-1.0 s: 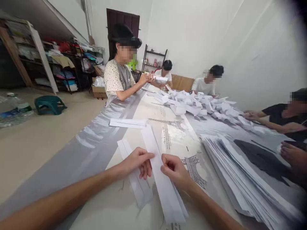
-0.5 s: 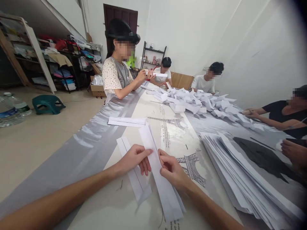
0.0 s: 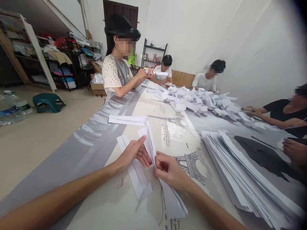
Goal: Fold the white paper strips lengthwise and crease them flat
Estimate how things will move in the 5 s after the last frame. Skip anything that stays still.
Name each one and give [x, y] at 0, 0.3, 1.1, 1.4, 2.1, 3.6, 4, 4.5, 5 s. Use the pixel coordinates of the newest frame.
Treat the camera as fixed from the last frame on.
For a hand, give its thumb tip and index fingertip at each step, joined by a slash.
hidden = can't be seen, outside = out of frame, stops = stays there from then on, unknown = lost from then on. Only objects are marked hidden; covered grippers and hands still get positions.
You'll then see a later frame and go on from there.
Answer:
long white folded paper strip: [157, 167] [157, 167] [155, 161] [156, 162] [153, 152] [144, 144] [156, 158] [165, 173] [169, 179]
left hand: [148, 137]/[149, 160] [153, 147]/[148, 155] [146, 137]/[148, 141] [150, 142]/[149, 146] [147, 137]/[147, 139] [142, 131]/[147, 135] [147, 136]/[148, 141] [149, 140]/[150, 145] [151, 143]/[154, 146]
right hand: [157, 172]/[165, 171] [152, 171]/[161, 175] [151, 163]/[149, 166] [153, 163]/[150, 166] [158, 160]/[159, 167] [157, 162]/[159, 171] [156, 159]/[160, 171] [157, 159]/[158, 168] [157, 157]/[163, 170]

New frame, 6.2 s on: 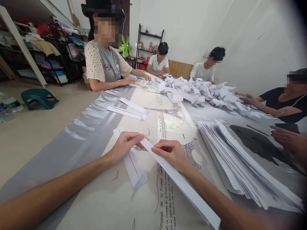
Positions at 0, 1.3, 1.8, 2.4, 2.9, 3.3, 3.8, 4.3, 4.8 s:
long white folded paper strip: [172, 174] [139, 135] [136, 132] [135, 131] [137, 132] [143, 133] [158, 138] [150, 143] [147, 145]
white paper strip with folded end: [130, 160] [130, 160] [130, 160] [130, 160] [130, 160] [130, 160] [132, 161] [135, 154] [135, 154]
left hand: [146, 136]/[148, 146] [141, 129]/[142, 134] [135, 122]/[135, 125] [133, 122]/[135, 126] [133, 122]/[133, 126] [143, 129]/[145, 132] [139, 146]/[138, 150] [142, 129]/[145, 132] [143, 131]/[142, 135]
right hand: [152, 149]/[152, 154] [152, 149]/[150, 160] [153, 148]/[150, 159] [152, 149]/[146, 156] [153, 149]/[150, 144] [152, 151]/[149, 141] [160, 139]/[153, 136] [154, 150]/[147, 145] [151, 149]/[143, 151]

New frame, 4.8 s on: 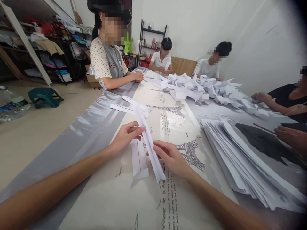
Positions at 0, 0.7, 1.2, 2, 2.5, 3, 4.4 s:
long white folded paper strip: [150, 142] [150, 147] [148, 143] [145, 139] [142, 126] [146, 120] [149, 147]
left hand: [145, 128]/[145, 133] [149, 134]/[149, 134] [149, 135]/[146, 144] [142, 127]/[139, 136] [124, 109]/[122, 112] unknown
right hand: [154, 146]/[146, 148] [152, 148]/[164, 157] [154, 144]/[159, 159] [153, 156]/[153, 157] [163, 139]/[162, 149] [176, 128]/[175, 133] [148, 174]/[152, 177]

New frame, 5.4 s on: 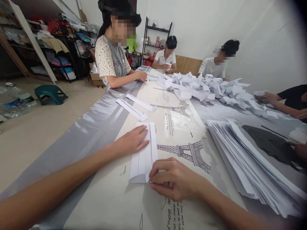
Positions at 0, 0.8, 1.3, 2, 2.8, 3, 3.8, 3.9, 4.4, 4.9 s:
left hand: [148, 141]/[149, 133] [149, 144]/[148, 135] [149, 144]/[150, 135] [150, 143]/[148, 138] [153, 151]/[150, 135] [154, 151]/[151, 135] [142, 171]/[149, 135] [142, 171]/[149, 135] [142, 171]/[149, 135] [144, 174]/[149, 136]
right hand: [152, 186]/[156, 190] [151, 172]/[150, 175] [149, 193]/[149, 182] [147, 179]/[139, 183] [144, 183]/[139, 180] [144, 183]/[139, 180] [150, 203]/[143, 182] [151, 196]/[148, 186] [150, 180]/[148, 185] [147, 184]/[151, 174]

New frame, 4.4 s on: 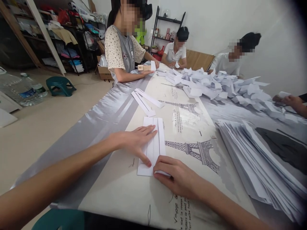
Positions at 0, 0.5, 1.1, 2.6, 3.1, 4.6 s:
left hand: [150, 165]/[157, 131] [152, 167]/[157, 131] [155, 168]/[158, 132] [157, 168]/[158, 131] [159, 163]/[158, 131] [158, 169]/[158, 132]
right hand: [158, 174]/[155, 178] [155, 177]/[159, 168] [155, 179]/[159, 166] [171, 192]/[156, 176] [160, 197]/[155, 175] [177, 189]/[166, 181]

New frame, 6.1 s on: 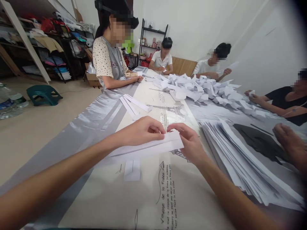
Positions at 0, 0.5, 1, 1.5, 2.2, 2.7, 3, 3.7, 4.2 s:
long white folded paper strip: [146, 146] [142, 177] [150, 180] [157, 187] [151, 190] [150, 187] [150, 187] [148, 188] [153, 188]
left hand: [166, 138]/[166, 141] [159, 133]/[158, 139] [157, 137]/[158, 146] [157, 145]/[156, 152] [157, 152]/[157, 158] [156, 150]/[155, 155] [155, 150]/[156, 155] [156, 153]/[153, 161] [157, 153]/[148, 161]
right hand: [174, 133]/[170, 133] [165, 138]/[164, 145] [163, 141]/[158, 137] [164, 141]/[159, 151] [158, 151]/[158, 158] [159, 147]/[160, 155] [160, 148]/[162, 157] [157, 152]/[161, 161] [160, 153]/[165, 161]

